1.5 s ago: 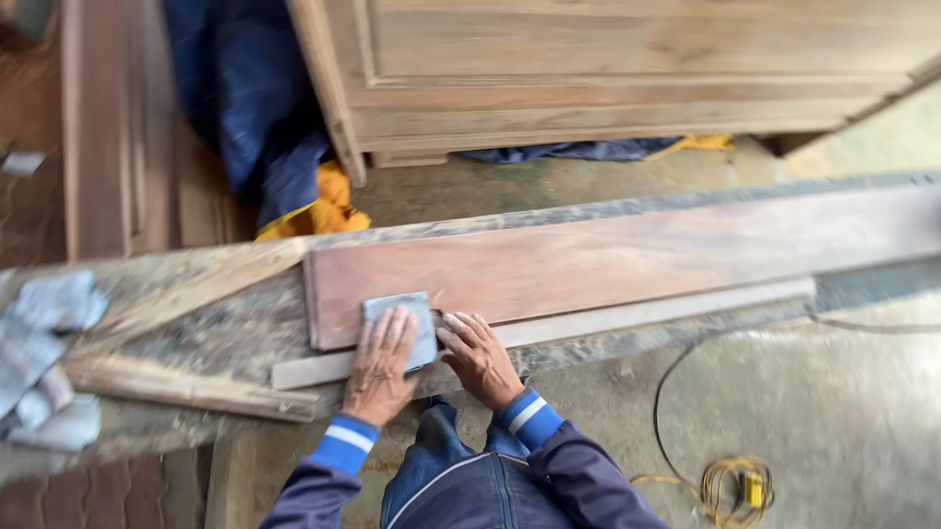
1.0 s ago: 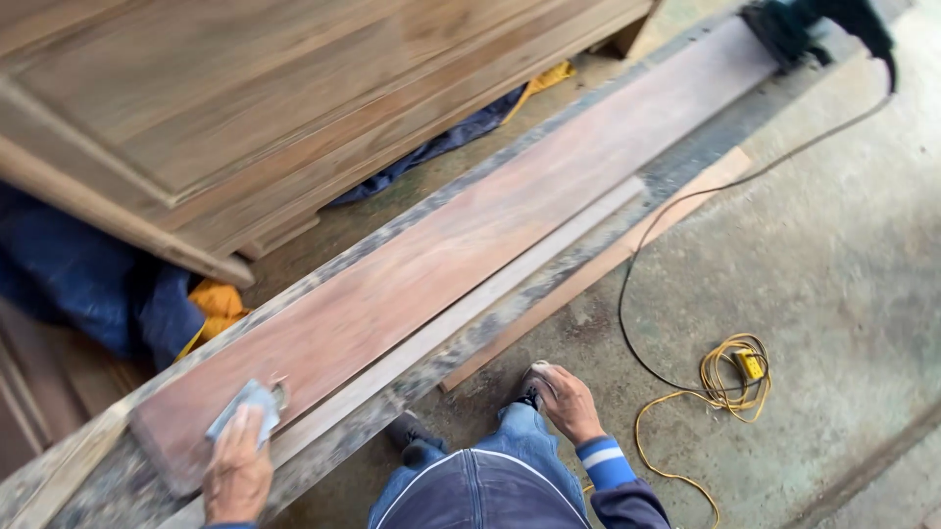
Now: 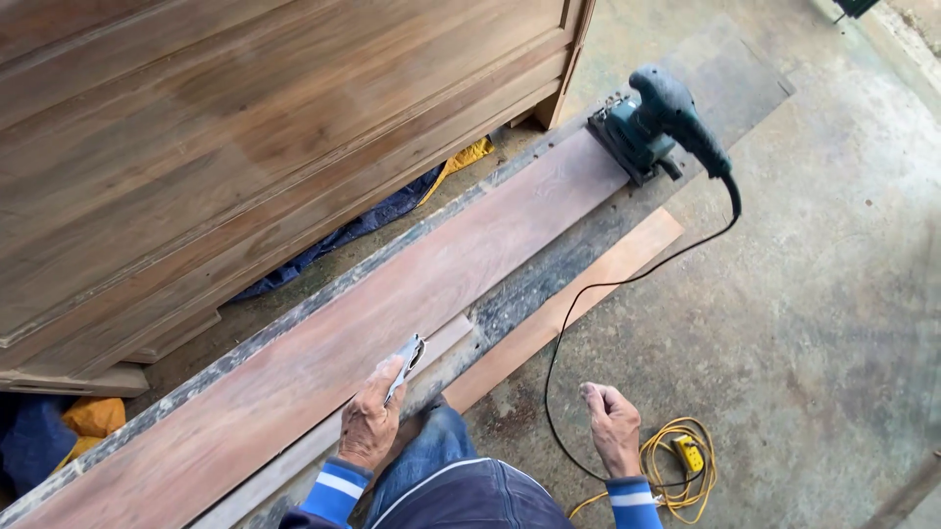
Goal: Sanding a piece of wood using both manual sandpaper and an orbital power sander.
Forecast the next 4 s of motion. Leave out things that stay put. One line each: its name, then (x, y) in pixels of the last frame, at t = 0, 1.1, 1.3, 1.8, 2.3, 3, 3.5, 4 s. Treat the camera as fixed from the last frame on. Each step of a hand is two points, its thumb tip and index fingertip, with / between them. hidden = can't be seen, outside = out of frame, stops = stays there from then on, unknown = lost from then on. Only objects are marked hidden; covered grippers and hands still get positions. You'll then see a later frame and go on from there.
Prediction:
folded blue-grey sandpaper: (403, 367) (504, 249) (506, 251) (514, 240) (532, 236) (486, 303) (488, 224) (550, 149)
teal orbital power sander: (654, 123) (654, 123) (654, 123) (654, 123) (654, 123) (690, 113) (606, 174) (568, 209)
left hand: (399, 383)/(397, 357) (514, 260)/(495, 243) (518, 262)/(496, 247) (524, 249)/(503, 236) (541, 247)/(523, 232) (506, 304)/(486, 295) (505, 228)/(484, 216) (564, 171)/(537, 145)
right hand: (589, 388)/(584, 386) (547, 166)/(558, 127) (540, 216)/(523, 187) (568, 193)/(564, 156) (681, 94)/(697, 49) (718, 141)/(723, 138) (656, 171)/(654, 156) (603, 211)/(592, 196)

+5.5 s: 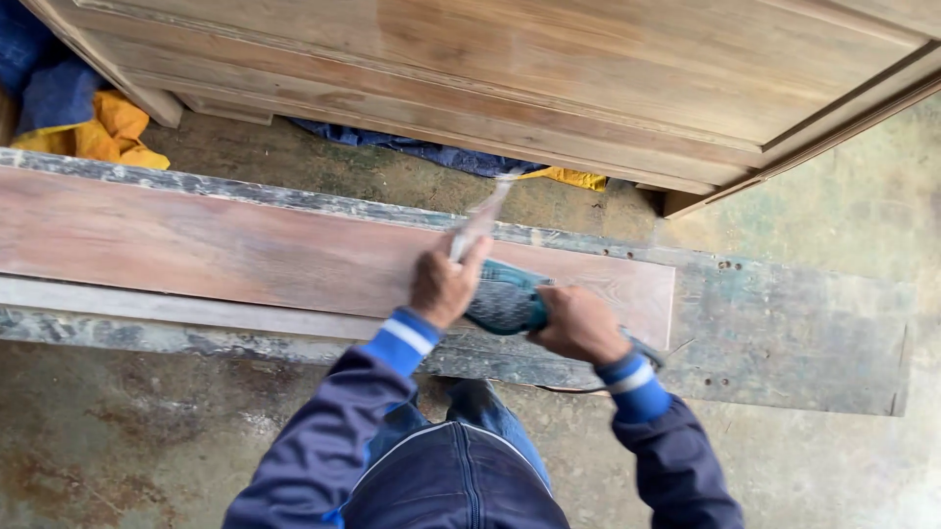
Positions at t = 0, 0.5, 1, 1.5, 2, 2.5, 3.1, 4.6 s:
folded blue-grey sandpaper: (482, 219) (727, 219) (669, 192) (556, 183) (439, 167) (315, 159) (144, 179) (671, 239)
teal orbital power sander: (494, 297) (697, 294) (654, 272) (559, 264) (470, 253) (374, 251) (252, 265) (652, 318)
left hand: (483, 238)/(480, 229) (719, 248)/(715, 217) (670, 222)/(659, 186) (558, 211)/(544, 180) (442, 196)/(428, 165) (320, 187)/(308, 161) (151, 198)/(177, 203) (667, 271)/(659, 244)
right hand: (529, 334)/(540, 311) (724, 332)/(731, 308) (679, 307)/(682, 284) (596, 297)/(597, 276) (499, 286)/(496, 261) (406, 286)/(408, 259) (288, 297)/(296, 270) (675, 354)/(688, 332)

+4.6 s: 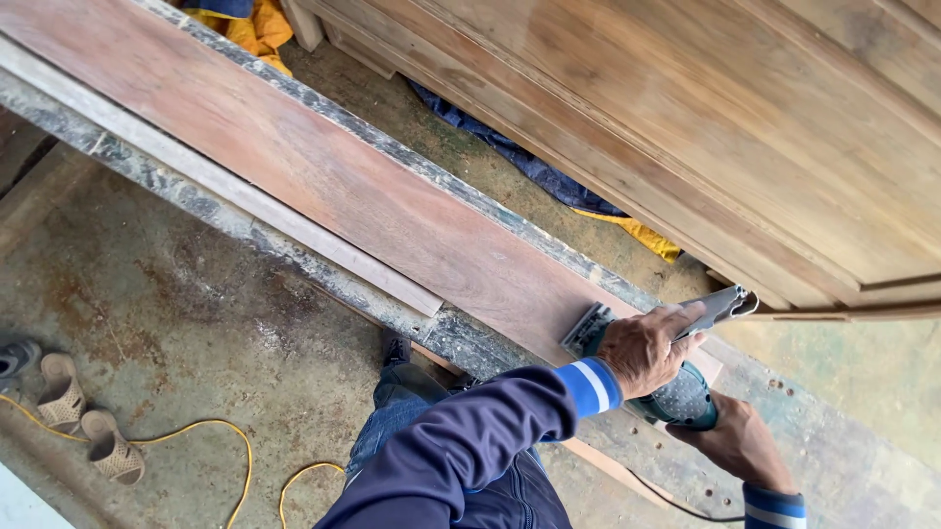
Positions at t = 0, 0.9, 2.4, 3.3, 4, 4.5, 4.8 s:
folded blue-grey sandpaper: (712, 312) (485, 222) (320, 151) (843, 409) (805, 382) (659, 309) (612, 285)
teal orbital power sander: (662, 382) (475, 308) (366, 258) (794, 476) (744, 452) (624, 391) (586, 373)
left hand: (696, 340)/(698, 312) (476, 251)/(478, 221) (329, 176)/(317, 147) (849, 434)/(821, 420) (788, 412)/(784, 377) (651, 340)/(646, 308) (604, 311)/(603, 281)
right hand: (670, 425)/(692, 411) (502, 350)/(518, 331) (417, 312)/(420, 292) (807, 524)/(817, 501) (746, 492)/(764, 475) (640, 432)/(653, 409) (600, 413)/(618, 391)

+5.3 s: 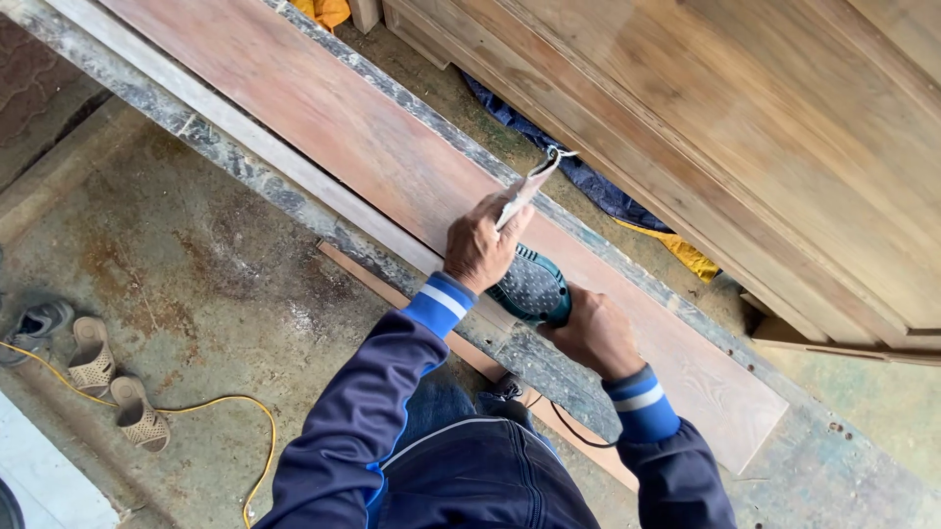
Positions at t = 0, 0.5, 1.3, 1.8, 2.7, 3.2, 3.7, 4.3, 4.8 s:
folded blue-grey sandpaper: (528, 188) (406, 100) (589, 176) (854, 337) (876, 345) (738, 229) (578, 105) (487, 96) (778, 259)
teal orbital power sander: (522, 281) (421, 208) (579, 273) (776, 408) (801, 419) (690, 323) (554, 216) (491, 195) (720, 338)
left hand: (525, 208)/(522, 182) (416, 123)/(404, 120) (594, 202)/(579, 202) (833, 358)/(837, 329) (837, 372)/(861, 333) (721, 256)/(719, 227) (564, 135)/(565, 104) (497, 123)/(483, 121) (771, 280)/(771, 250)
right hand: (538, 326)/(558, 301) (450, 253)/(465, 235) (606, 330)/(613, 313) (765, 450)/(787, 440) (808, 466)/(819, 447) (699, 367)/(716, 349) (574, 263)/(588, 243) (533, 243)/(539, 233) (715, 385)/(736, 369)

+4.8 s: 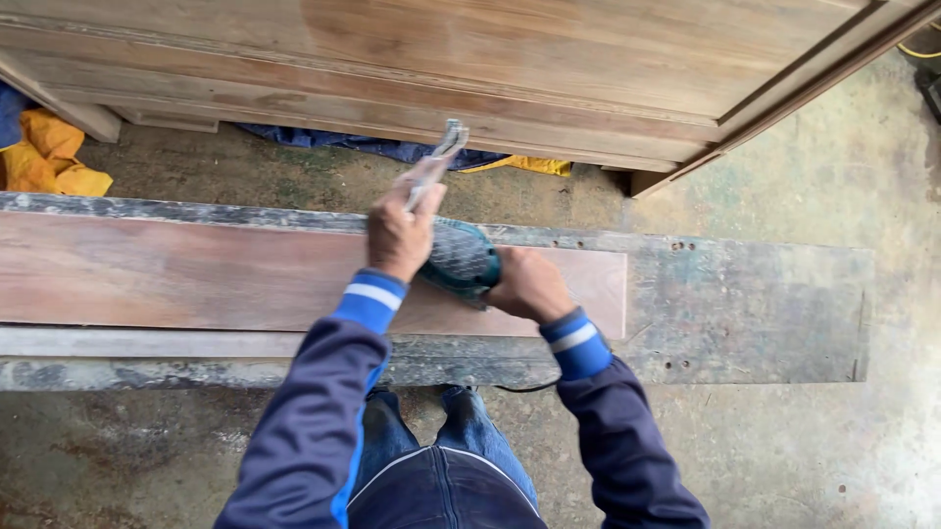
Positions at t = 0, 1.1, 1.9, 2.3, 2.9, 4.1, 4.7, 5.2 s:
folded blue-grey sandpaper: (435, 165) (710, 222) (712, 238) (707, 281) (728, 271) (433, 256) (677, 225) (730, 287)
teal orbital power sander: (448, 256) (669, 302) (667, 312) (663, 344) (675, 332) (465, 331) (642, 309) (674, 351)
left hand: (438, 186)/(429, 159) (697, 242)/(695, 218) (698, 261)/(696, 237) (690, 302)/(691, 274) (703, 297)/(713, 261) (446, 276)/(437, 261) (666, 249)/(663, 225) (714, 310)/(717, 283)
right hand: (477, 294)/(492, 267) (687, 344)/(696, 327) (684, 355)/(692, 332) (680, 387)/(691, 366) (692, 376)/(705, 356) (514, 355)/(511, 342) (647, 347)/(666, 327) (682, 397)/(698, 386)

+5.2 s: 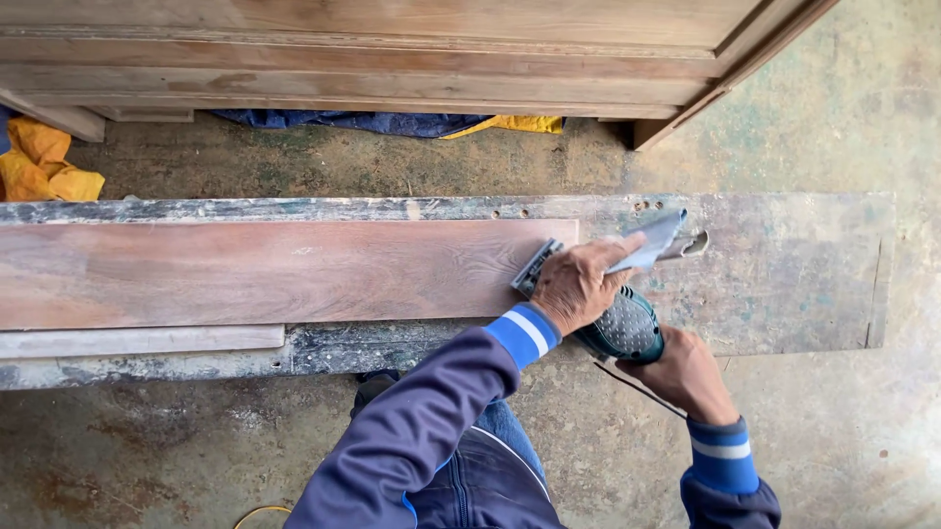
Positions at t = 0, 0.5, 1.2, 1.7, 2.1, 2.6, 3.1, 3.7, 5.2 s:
folded blue-grey sandpaper: (654, 242) (609, 241) (326, 182) (477, 194) (594, 190) (413, 181) (178, 190) (84, 235) (622, 245)
teal orbital power sander: (607, 316) (574, 315) (368, 264) (462, 277) (558, 272) (426, 275) (249, 289) (163, 328) (600, 310)
left hand: (637, 269)/(641, 239) (593, 272)/(597, 236) (337, 207)/(339, 208) (455, 231)/(465, 192) (573, 223)/(581, 183) (416, 211)/(404, 186) (188, 222)/(180, 196) (91, 268)/(85, 239) (616, 275)/(612, 253)
right hand: (622, 364)/(643, 351) (596, 361)/(613, 342) (434, 293)/(430, 277) (489, 315)/(503, 281) (589, 307)/(605, 286) (462, 306)/(480, 278) (302, 314)/(319, 280) (221, 347)/(230, 311) (634, 349)/(653, 325)

